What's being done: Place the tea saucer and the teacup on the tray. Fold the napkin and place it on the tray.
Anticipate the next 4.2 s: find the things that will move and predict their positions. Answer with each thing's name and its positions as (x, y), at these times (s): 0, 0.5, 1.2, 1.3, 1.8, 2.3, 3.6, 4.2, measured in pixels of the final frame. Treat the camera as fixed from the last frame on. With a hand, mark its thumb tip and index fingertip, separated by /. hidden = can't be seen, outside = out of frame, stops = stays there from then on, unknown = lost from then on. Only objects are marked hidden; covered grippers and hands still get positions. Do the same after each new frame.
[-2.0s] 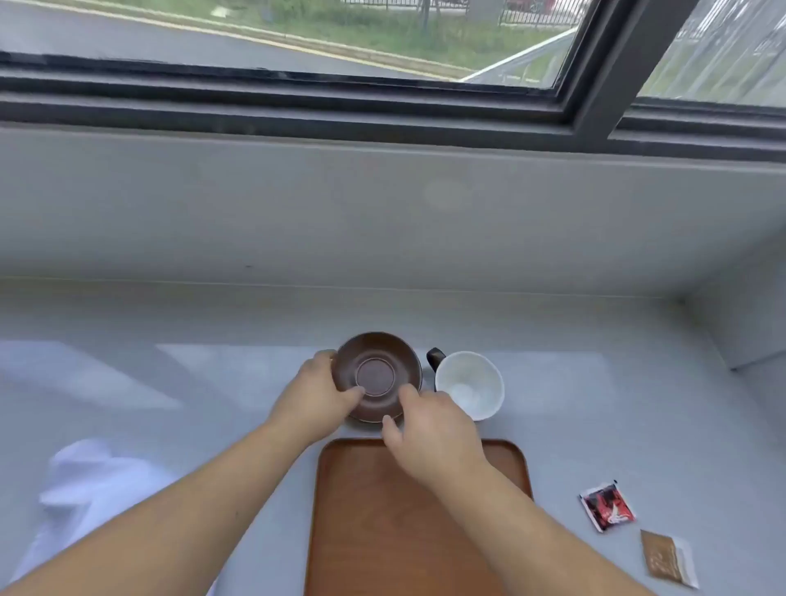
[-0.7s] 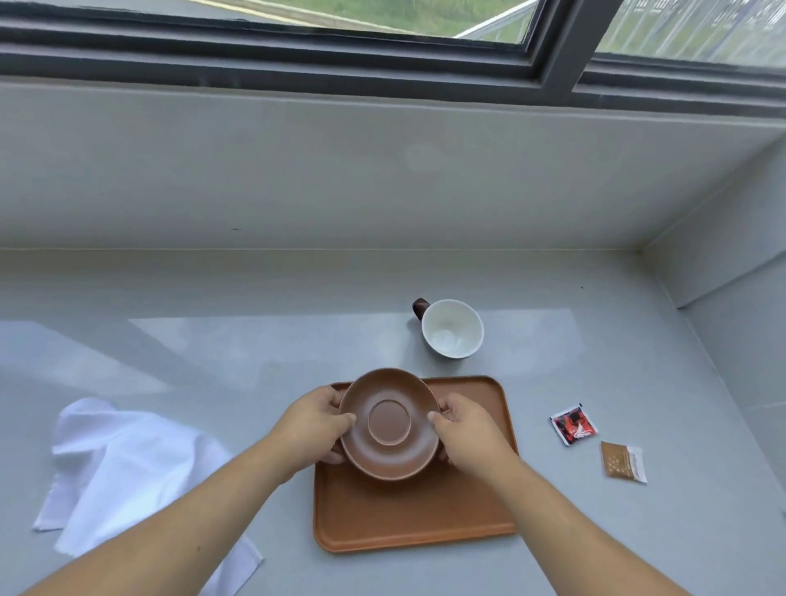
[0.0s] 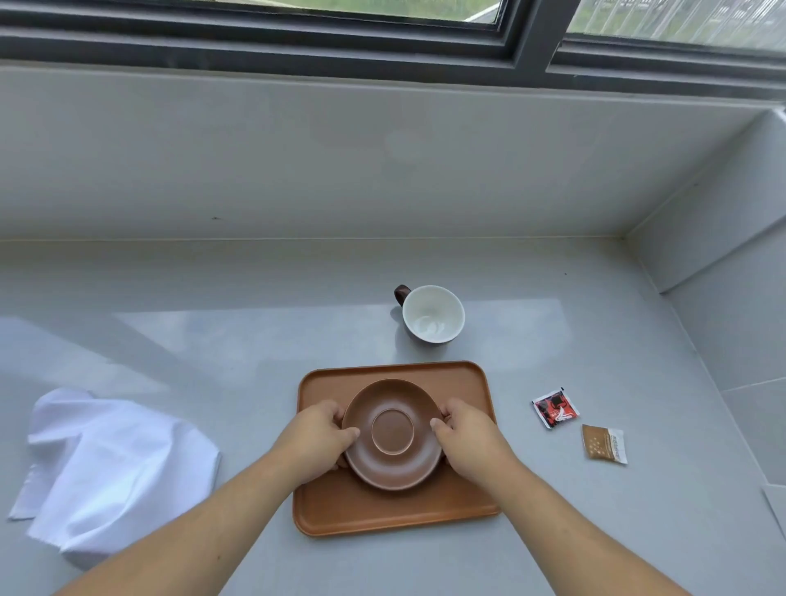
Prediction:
brown teacup with white inside: (432, 315) (432, 315) (432, 316) (428, 318) (397, 381) (403, 425) (414, 417) (414, 417)
white cloth napkin: (117, 474) (117, 474) (117, 474) (117, 474) (117, 474) (117, 474) (117, 474) (101, 498)
left hand: (352, 430)/(343, 431) (354, 415)/(334, 419) (393, 304)/(404, 283) (392, 308)/(402, 292) (348, 379)/(345, 382) (356, 432)/(356, 432) (262, 447)/(261, 429) (46, 559)/(43, 544)
right hand: (436, 419)/(440, 424) (441, 401)/(449, 412) (454, 328)/(451, 327) (455, 329)/(448, 328) (429, 379)/(421, 377) (437, 419)/(435, 420) (284, 409)/(290, 389) (64, 571)/(116, 493)

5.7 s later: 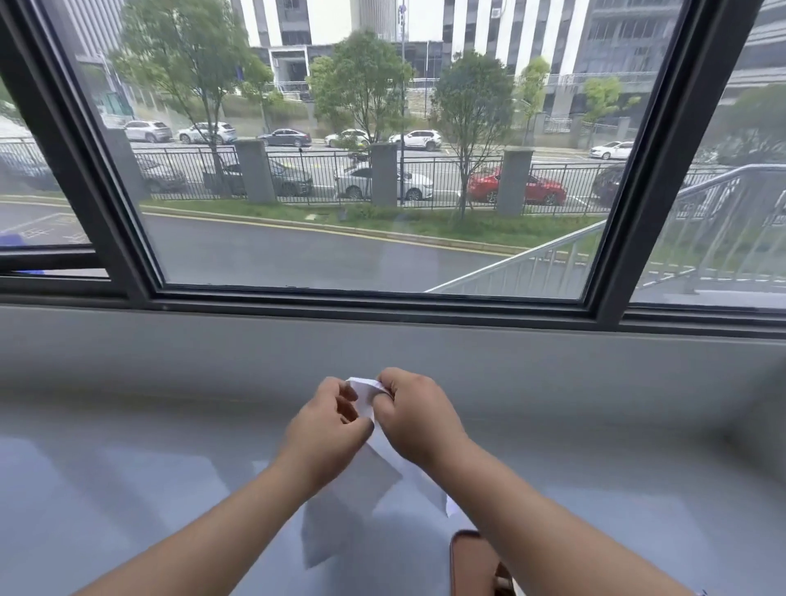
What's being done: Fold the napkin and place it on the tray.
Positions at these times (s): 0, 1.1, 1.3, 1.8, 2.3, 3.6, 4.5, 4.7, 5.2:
white cloth napkin: (362, 473) (296, 496) (296, 497) (322, 442) (301, 393) (313, 576) (335, 547) (330, 542) (329, 541)
left hand: (364, 420)/(355, 407) (243, 433)/(227, 425) (220, 410)/(214, 417) (228, 354)/(222, 360) (184, 362)/(170, 368) (216, 563)/(206, 571) (256, 495)/(247, 485) (258, 562)/(256, 536) outside/(246, 577)
right hand: (389, 398)/(397, 408) (437, 415)/(443, 433) (441, 411)/(442, 425) (446, 360)/(451, 377) (457, 377)/(453, 385) (433, 594)/outside (433, 492)/(439, 486) (410, 557)/(419, 541) (430, 562)/(425, 563)

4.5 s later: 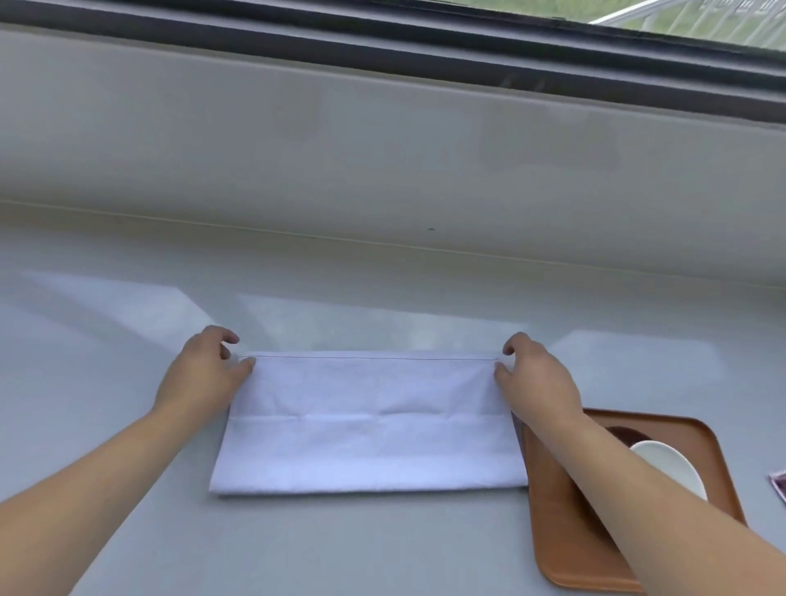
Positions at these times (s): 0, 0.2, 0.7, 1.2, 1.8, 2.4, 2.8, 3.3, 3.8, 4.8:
white cloth napkin: (372, 423) (369, 423) (367, 422) (372, 397) (371, 375) (372, 379) (362, 398) (363, 466) (396, 557) (418, 435)
left hand: (251, 359)/(236, 345) (273, 454)/(263, 419) (236, 495)/(257, 463) (243, 455)/(249, 430) (250, 356)/(223, 370) (241, 371)/(233, 375) (233, 434)/(249, 422) (263, 527)/(252, 550) (305, 535)/(375, 511) (387, 504)/(375, 501)
right hand: (504, 362)/(511, 355) (484, 448)/(491, 426) (512, 454)/(505, 457) (502, 371)/(503, 382) (492, 336)/(499, 346) (417, 429)/(416, 405) (320, 507)/(322, 441) (346, 556)/(321, 536) outside (443, 377)/(441, 380)

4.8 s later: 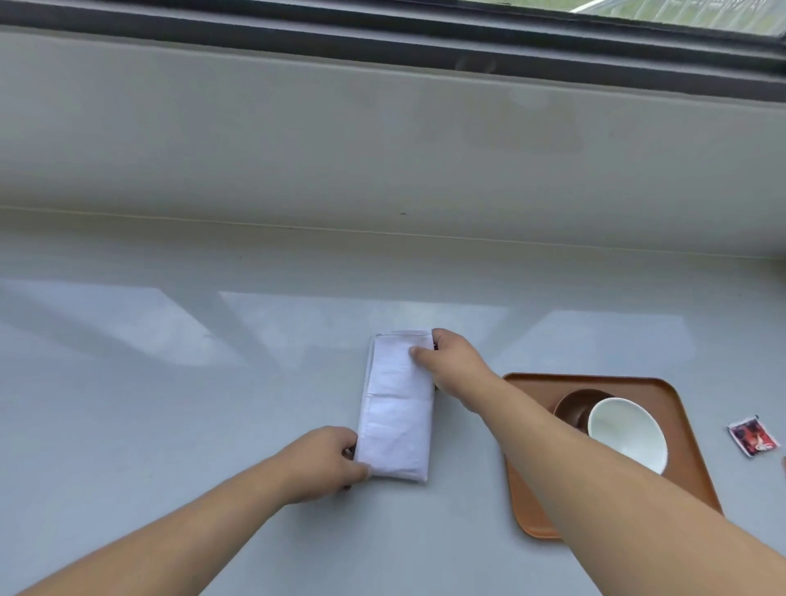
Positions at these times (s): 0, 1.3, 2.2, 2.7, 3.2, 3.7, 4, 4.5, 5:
white cloth napkin: (398, 407) (386, 467) (390, 417) (380, 419) (433, 487) (521, 469) (529, 469) (531, 472) (534, 479)
left hand: (370, 471)/(359, 471) (321, 472)/(358, 453) (368, 427)/(340, 440) (373, 434)/(342, 388) (414, 491)/(417, 490) (497, 485)/(495, 494) (516, 485)/(508, 495) (520, 490)/(508, 501) (520, 497)/(504, 510)
right hand: (419, 350)/(417, 354) (418, 534)/(400, 515) (415, 390)/(432, 403) (407, 422)/(414, 419) (460, 464)/(454, 442) (541, 429)/(533, 423) (545, 427)/(540, 425) (544, 427)/(536, 427) (549, 430)/(547, 435)

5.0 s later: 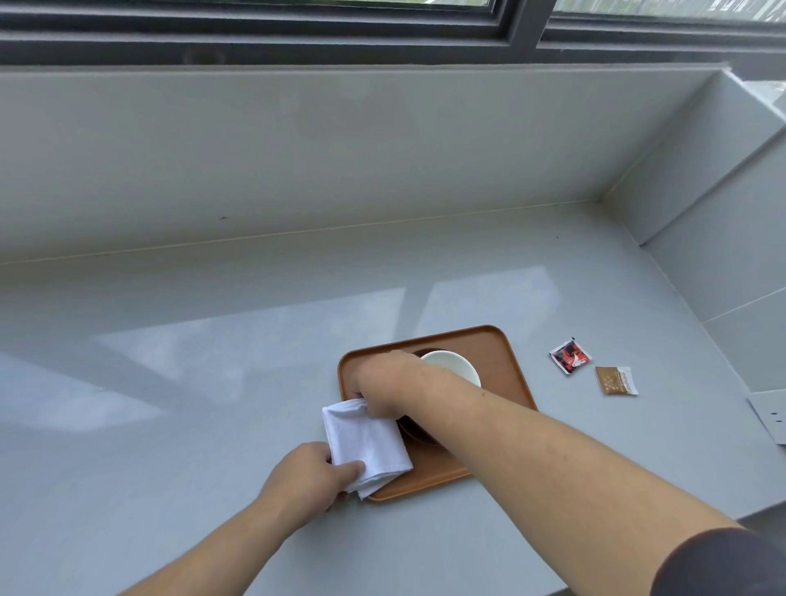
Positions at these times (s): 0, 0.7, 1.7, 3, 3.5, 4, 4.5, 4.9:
white cloth napkin: (367, 446) (392, 449) (387, 456) (376, 459) (390, 442) (383, 436) stops
left hand: (355, 467)/(343, 484) (370, 468)/(342, 495) (376, 477)/(345, 495) (378, 480)/(348, 496) (378, 479)/(344, 500) (380, 482)/(351, 495) (379, 482)/(345, 498) (370, 483)/(344, 498)
right hand: (378, 396)/(377, 401) (403, 404)/(402, 407) (383, 407)/(388, 413) (388, 426)/(381, 431) (393, 493)/(388, 438) (388, 549)/(399, 470) (377, 466)/(377, 405) (375, 471)/(355, 408)

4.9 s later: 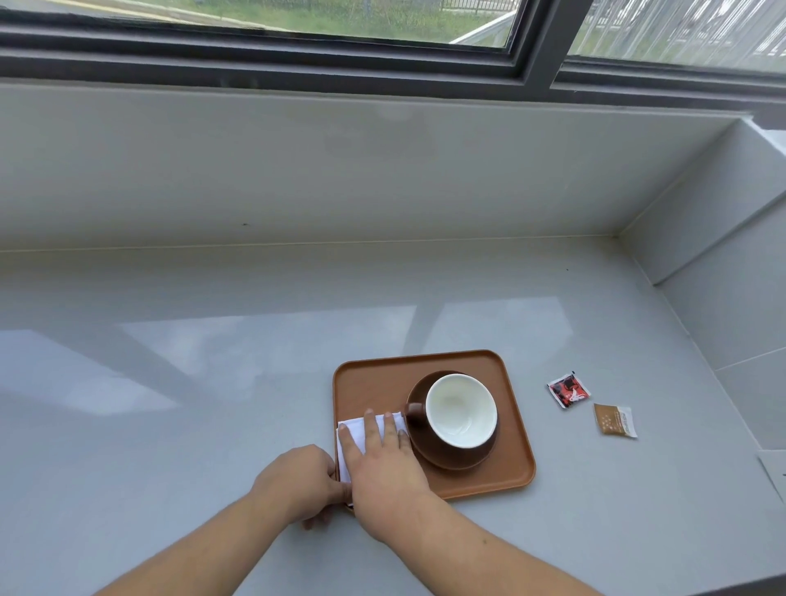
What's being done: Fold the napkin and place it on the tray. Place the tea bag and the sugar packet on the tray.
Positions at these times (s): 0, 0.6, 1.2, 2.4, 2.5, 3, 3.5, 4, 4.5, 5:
red tea bag packet: (569, 391) (569, 391) (569, 391) (579, 387) (576, 385) (551, 388) (555, 388) (498, 327) (462, 359) (463, 363)
brown and white sugar packet: (615, 420) (615, 420) (615, 420) (613, 417) (609, 417) (590, 361) (600, 352) (535, 345) (493, 358) (488, 367)
left hand: (350, 493)/(322, 505) (351, 493)/(322, 506) (351, 496)/(323, 507) (596, 391)/(564, 361) (589, 395)/(563, 366) (547, 380)/(538, 370) (537, 379)/(536, 367) (498, 326)/(485, 331) (459, 356)/(453, 350) (463, 360)/(447, 346)
right hand: (357, 482)/(345, 418) (358, 481)/(345, 418) (362, 483)/(346, 419) (619, 411)/(648, 418) (614, 411)/(638, 414) (594, 364)/(598, 362) (607, 356)/(610, 356) (545, 347)/(539, 339) (508, 354)/(501, 350) (495, 359)/(503, 347)

